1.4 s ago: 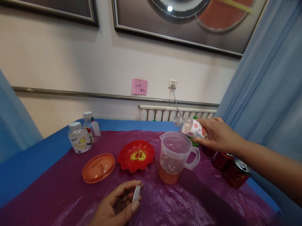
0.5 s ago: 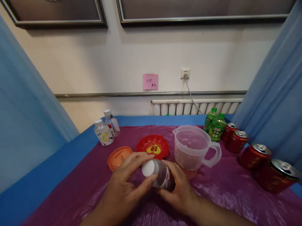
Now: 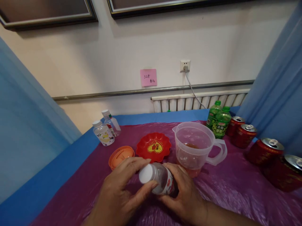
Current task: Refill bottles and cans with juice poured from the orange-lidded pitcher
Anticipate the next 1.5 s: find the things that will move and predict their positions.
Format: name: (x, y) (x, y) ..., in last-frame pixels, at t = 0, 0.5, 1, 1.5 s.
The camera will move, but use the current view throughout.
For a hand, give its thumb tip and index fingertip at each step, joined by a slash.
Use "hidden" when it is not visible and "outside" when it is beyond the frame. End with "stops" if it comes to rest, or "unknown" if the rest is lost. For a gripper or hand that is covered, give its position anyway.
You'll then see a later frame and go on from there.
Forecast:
white bottle cap: (146, 174) (146, 174) (149, 176) (153, 168)
left hand: (152, 180)/(151, 163) (152, 180)/(152, 163) (155, 190)/(158, 161) (153, 176)/(150, 153)
right hand: (160, 193)/(163, 166) (158, 200)/(163, 170) (158, 205)/(159, 172) (161, 211)/(160, 173)

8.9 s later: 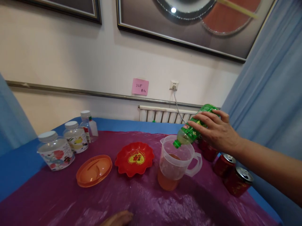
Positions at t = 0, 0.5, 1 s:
green tea bottle: (196, 126) (196, 131) (202, 121)
right hand: (199, 130)/(189, 126) (201, 133)/(190, 127) (192, 137)/(196, 126)

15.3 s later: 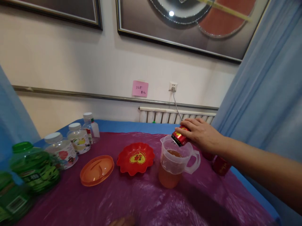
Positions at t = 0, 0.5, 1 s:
red drink can: (182, 134) (183, 137) (170, 141)
right hand: (187, 134)/(176, 129) (187, 139)/(176, 130) (163, 154)/(172, 132)

